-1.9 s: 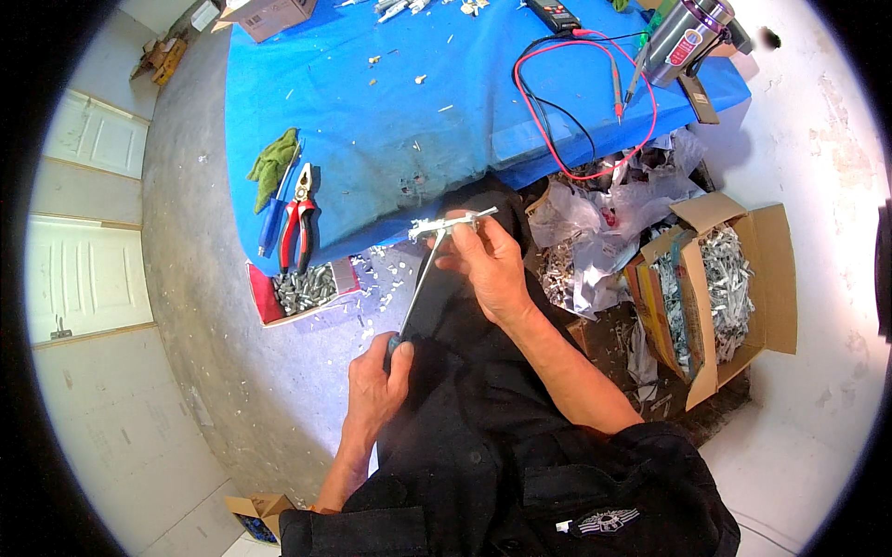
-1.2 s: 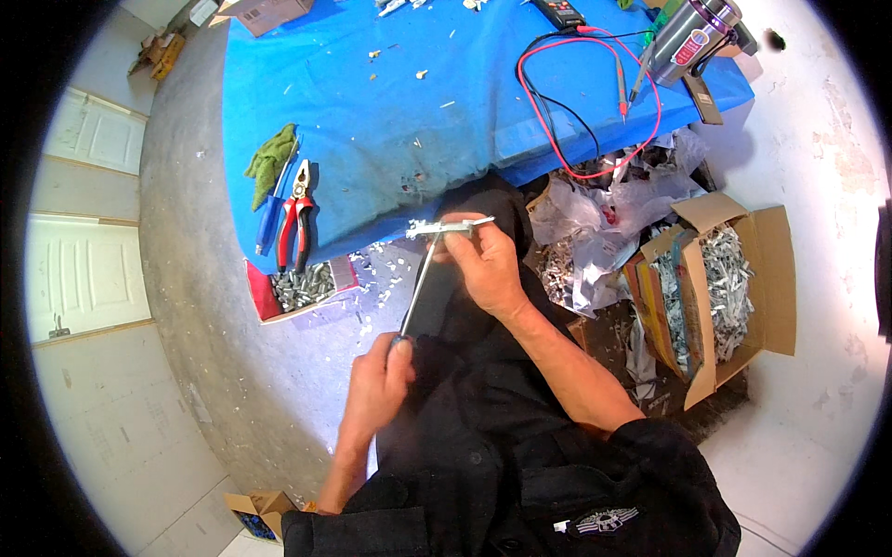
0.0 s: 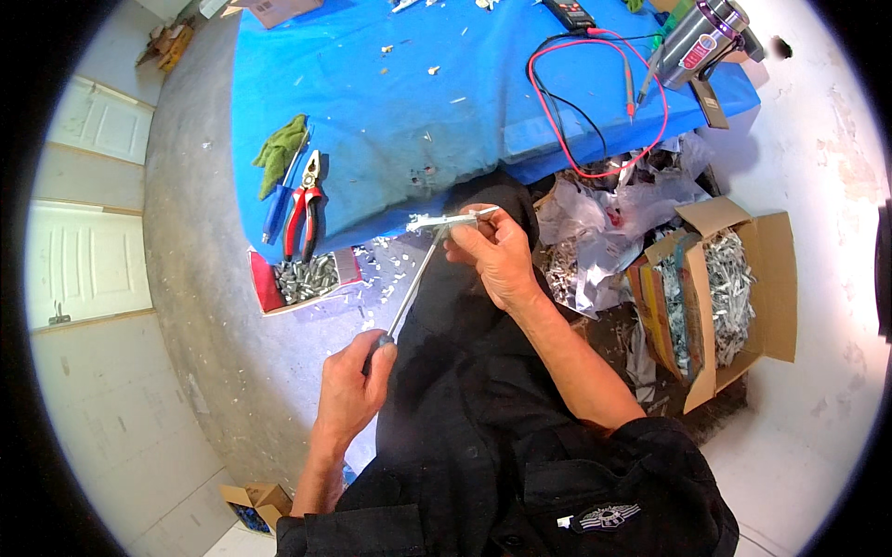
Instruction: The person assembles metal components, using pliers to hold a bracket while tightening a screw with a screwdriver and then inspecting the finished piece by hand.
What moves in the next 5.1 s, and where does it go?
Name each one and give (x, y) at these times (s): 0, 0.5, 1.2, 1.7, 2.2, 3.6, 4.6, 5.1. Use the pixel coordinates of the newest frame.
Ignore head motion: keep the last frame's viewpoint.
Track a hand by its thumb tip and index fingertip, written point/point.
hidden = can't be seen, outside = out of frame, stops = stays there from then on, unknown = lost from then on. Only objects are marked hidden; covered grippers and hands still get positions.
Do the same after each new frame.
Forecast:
long screwdriver with teal and black handle: (403, 309) (403, 305) (388, 301) (398, 306) (408, 307) (370, 308) (366, 312) (379, 317)
flat metal bracket: (450, 220) (444, 220) (443, 220) (454, 211) (462, 206) (470, 225) (453, 262) (460, 260)
small metal cylinder: hidden hidden hidden (471, 206) (475, 206) (487, 218) (471, 266) (475, 264)
left hand: (388, 350)/(385, 342) (395, 344)/(388, 333) (381, 341)/(372, 329) (385, 358)/(371, 329) (393, 360)/(384, 331) (337, 361)/(332, 327) (321, 352)/(324, 315) (337, 354)/(340, 322)
right hand: (460, 227)/(457, 213) (452, 227)/(449, 211) (454, 224)/(455, 210) (459, 212)/(459, 202) (459, 219)/(464, 211) (478, 232)/(476, 221) (471, 268)/(463, 267) (474, 267)/(467, 260)

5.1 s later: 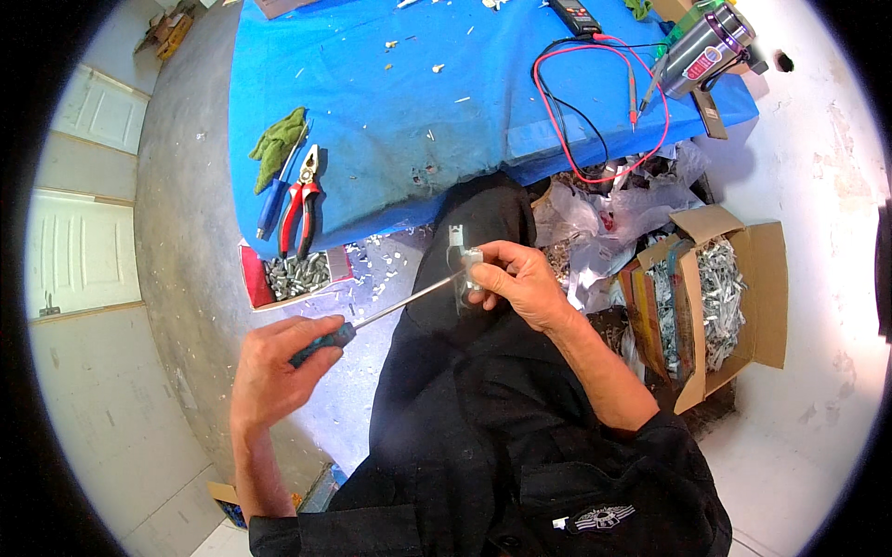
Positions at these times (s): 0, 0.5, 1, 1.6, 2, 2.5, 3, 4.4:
long screwdriver with teal and black handle: (376, 317) (410, 325) (415, 323) (396, 282) (391, 276) (274, 137) (283, 100) (328, 85)
red and black pliers: (302, 195) (302, 195) (302, 195) (302, 195) (302, 195) (302, 195) (302, 195) (371, 286)
flat metal bracket: (459, 262) (468, 250) (472, 250) (472, 248) (502, 223) (481, 238) (459, 254) (441, 242)
small metal cylinder: (474, 266) (483, 251) (490, 250) (490, 252) (512, 234) (490, 250) (469, 258) (456, 251)
left hand: (333, 355)/(336, 323) (384, 371)/(386, 338) (390, 368)/(393, 337) (353, 313)/(354, 284) (343, 328)/(341, 290) (262, 191)/(251, 174) (267, 144)/(258, 129) (352, 321)/(379, 301)
right hand: (474, 269)/(466, 261) (479, 258)/(482, 243) (480, 259)/(484, 242) (480, 259)/(484, 243) (528, 219)/(523, 217) (503, 237)/(497, 231) (478, 250)/(475, 241) (454, 244)/(457, 237)

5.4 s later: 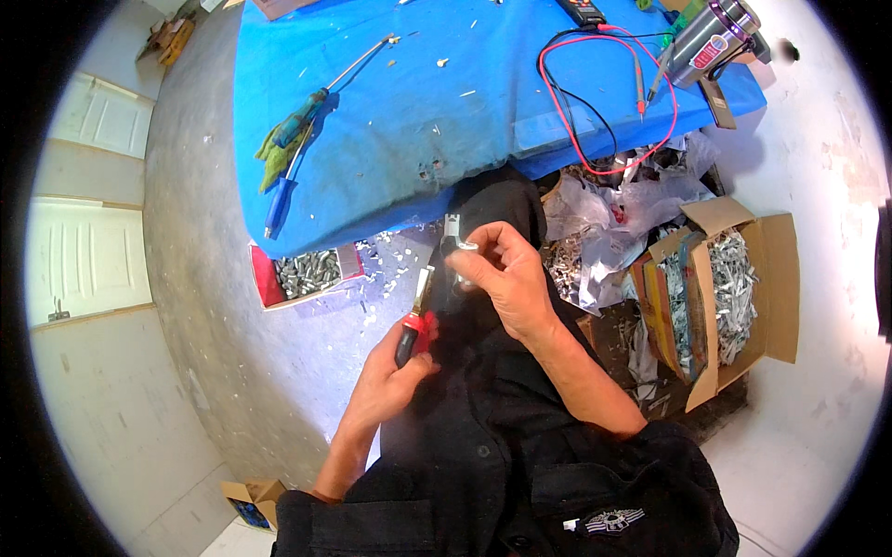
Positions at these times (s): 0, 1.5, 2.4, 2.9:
red and black pliers: (415, 323) (418, 302) (419, 320) (369, 318)
flat metal bracket: (449, 251) (449, 257) (457, 274) (401, 274)
small metal cylinder: (466, 259) (473, 264) (483, 269) (497, 259)
left hand: (425, 354)/(427, 319) (414, 329)/(400, 295) (408, 346)/(405, 322) (375, 338)/(372, 327)
right hand: (457, 258)/(467, 246) (455, 273)/(477, 254) (480, 288)/(478, 267) (503, 250)/(476, 245)

